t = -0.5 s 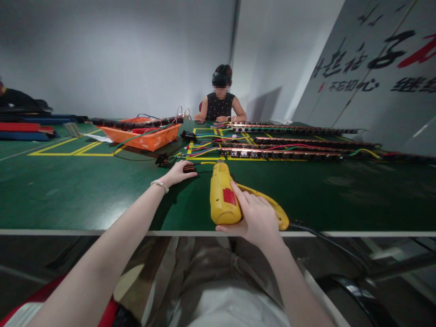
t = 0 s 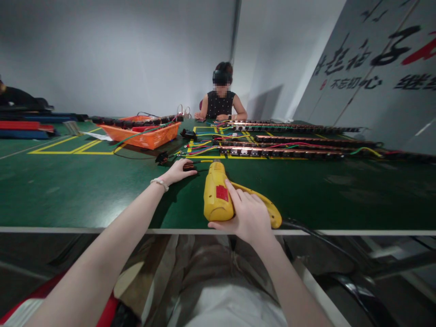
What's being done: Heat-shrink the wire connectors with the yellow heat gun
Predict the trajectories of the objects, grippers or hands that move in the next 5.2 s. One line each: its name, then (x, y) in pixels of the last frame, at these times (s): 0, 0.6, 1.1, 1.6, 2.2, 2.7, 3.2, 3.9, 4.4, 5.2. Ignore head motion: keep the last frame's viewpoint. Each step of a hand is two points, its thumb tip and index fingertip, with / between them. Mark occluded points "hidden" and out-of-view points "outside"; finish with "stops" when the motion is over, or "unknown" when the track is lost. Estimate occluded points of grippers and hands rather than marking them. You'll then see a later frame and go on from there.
yellow heat gun: (221, 193) (196, 195) (215, 192) (238, 190) (229, 190) (214, 190) (189, 191) (211, 188) (217, 189) (195, 195)
right hand: (211, 221)/(228, 180) (183, 227)/(202, 182) (209, 226)/(219, 179) (229, 220)/(244, 180) (217, 220)/(238, 180) (199, 219)/(223, 180) (186, 211)/(195, 178) (199, 217)/(218, 176) (205, 218)/(224, 178) (185, 224)/(202, 181)

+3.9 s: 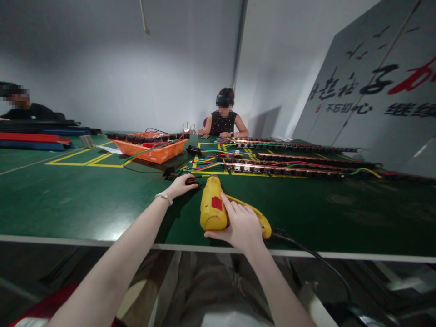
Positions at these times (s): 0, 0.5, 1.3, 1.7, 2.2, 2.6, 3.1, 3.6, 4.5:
yellow heat gun: (216, 204) (221, 205) (201, 211) (220, 211) (238, 210) (233, 210) (223, 210) (195, 210) (225, 205)
black and red screwdriver: (193, 181) (193, 181) (189, 181) (193, 181) (192, 182) (192, 181) (192, 182) (187, 180) (178, 175)
left hand: (199, 186)/(197, 179) (200, 187)/(198, 180) (198, 188)/(198, 180) (199, 187)/(197, 179) (199, 187)/(197, 178) (198, 187)/(196, 178) (199, 187)/(196, 179) (195, 187)/(196, 179) (186, 180)/(181, 172)
right hand: (204, 233)/(222, 193) (210, 235)/(229, 195) (190, 240)/(208, 197) (213, 247)/(225, 198) (229, 242)/(243, 199) (223, 241)/(241, 199) (211, 235)/(230, 198) (184, 237)/(203, 197) (213, 233)/(230, 193)

